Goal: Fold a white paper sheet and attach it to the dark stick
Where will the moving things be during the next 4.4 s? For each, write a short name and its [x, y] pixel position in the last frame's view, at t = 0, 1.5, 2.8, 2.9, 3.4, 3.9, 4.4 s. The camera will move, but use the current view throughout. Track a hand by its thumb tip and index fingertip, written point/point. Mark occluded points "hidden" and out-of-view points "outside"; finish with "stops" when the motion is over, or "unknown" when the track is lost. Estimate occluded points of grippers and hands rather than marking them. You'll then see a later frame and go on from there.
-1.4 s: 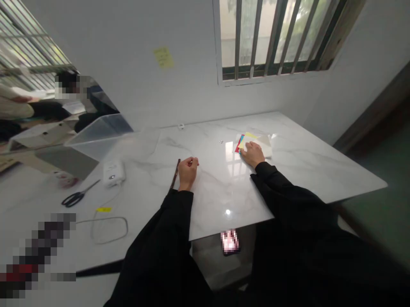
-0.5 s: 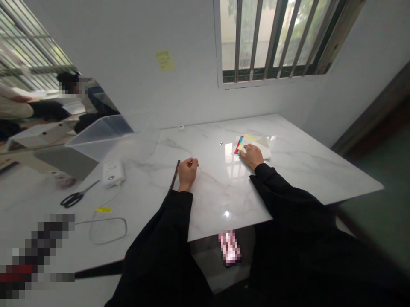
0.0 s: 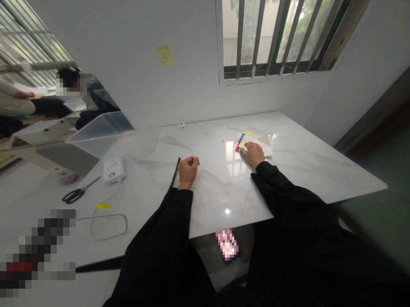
white paper sheet: hidden hidden hidden hidden [251, 145] [251, 143] [256, 137]
right hand: [242, 148]/[244, 147] [242, 148]/[244, 146] [243, 147]/[245, 144] [248, 145]/[248, 143] [249, 144]/[250, 147] [254, 144]/[254, 145] [262, 130]/[260, 133]

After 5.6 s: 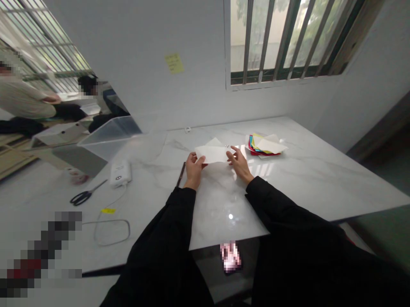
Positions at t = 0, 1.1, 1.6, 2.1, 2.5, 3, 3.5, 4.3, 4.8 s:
white paper sheet: [213, 152] [215, 157] [216, 158] [215, 161] [215, 161] [215, 163] [215, 165] stops
right hand: [227, 152]/[229, 147] [225, 156]/[232, 158] [225, 157]/[232, 159] [226, 151]/[226, 156] [219, 160]/[221, 167] [218, 165]/[221, 169] stops

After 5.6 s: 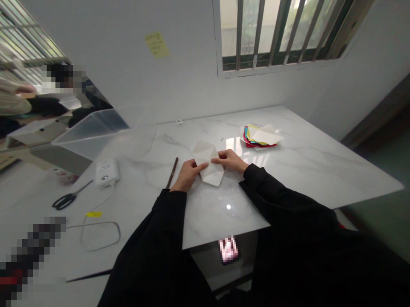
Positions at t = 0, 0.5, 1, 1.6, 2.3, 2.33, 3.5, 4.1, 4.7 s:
white paper sheet: [209, 163] [210, 163] [214, 155] [212, 151] [209, 151] [209, 151] [211, 155] [209, 155] [208, 157]
left hand: [209, 163]/[209, 162] [210, 164]/[209, 161] [202, 157]/[201, 150] [212, 161]/[208, 160] [211, 161]/[196, 145] [211, 161]/[196, 145] [208, 158]/[203, 151] [207, 160]/[204, 154] [206, 160]/[204, 156]
right hand: [210, 161]/[211, 162] [210, 162]/[213, 165] [214, 154]/[215, 156] [212, 154]/[212, 156] stops

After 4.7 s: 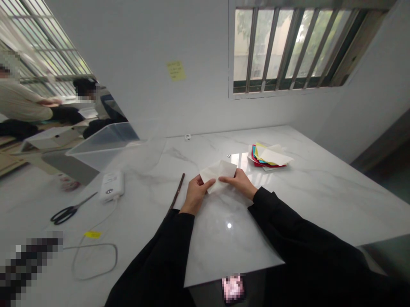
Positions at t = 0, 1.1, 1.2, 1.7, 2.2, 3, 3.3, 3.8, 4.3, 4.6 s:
left hand: [216, 179]/[213, 173] [220, 182]/[216, 174] [220, 182]/[216, 175] [218, 178]/[217, 177] [217, 178]/[217, 176] [220, 179]/[218, 180] [222, 182]/[220, 182] [220, 180]/[218, 180] [211, 174]/[211, 175] [211, 174]/[210, 175]
right hand: [219, 177]/[220, 174] [219, 180]/[219, 182] [219, 179]/[219, 182] [220, 176]/[219, 178] [219, 177]/[218, 178] [218, 180]/[218, 181] [223, 170]/[222, 177] [225, 167]/[224, 178] [218, 179]/[223, 188] [218, 181]/[224, 188]

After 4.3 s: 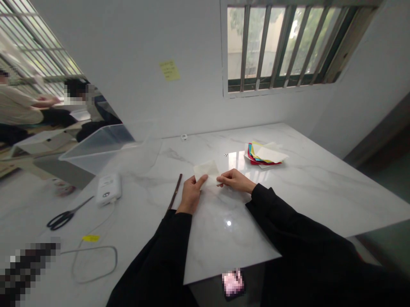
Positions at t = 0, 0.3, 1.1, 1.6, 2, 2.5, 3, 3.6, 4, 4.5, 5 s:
small pin: hidden hidden [225, 157] [225, 158] [225, 156] [230, 169] [220, 172] [218, 175] hidden hidden hidden
right hand: [215, 178]/[220, 188] [215, 180]/[221, 187] [226, 156]/[226, 156] [227, 157]/[227, 157] [227, 156]/[226, 157] [227, 167]/[231, 169] [221, 172]/[223, 171] [219, 176]/[219, 177] [217, 179]/[218, 179] stops

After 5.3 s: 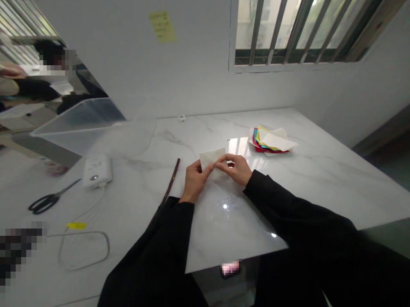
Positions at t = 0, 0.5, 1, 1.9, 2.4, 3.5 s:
white paper sheet: [212, 159] [213, 157] [215, 158] [223, 160] [225, 167] [222, 167]
dark stick: [171, 182] [171, 182] [171, 182] [175, 167] [186, 210] [186, 217]
left hand: [217, 163]/[215, 161] [216, 162]/[215, 161] [216, 163]/[215, 160] [181, 168]/[177, 164] [208, 168]/[209, 162] [214, 177]/[216, 171]
right hand: [215, 165]/[216, 165] [214, 163]/[218, 160] [214, 164]/[218, 150] [223, 162]/[222, 156] [220, 169]/[221, 167] [221, 168]/[222, 165]

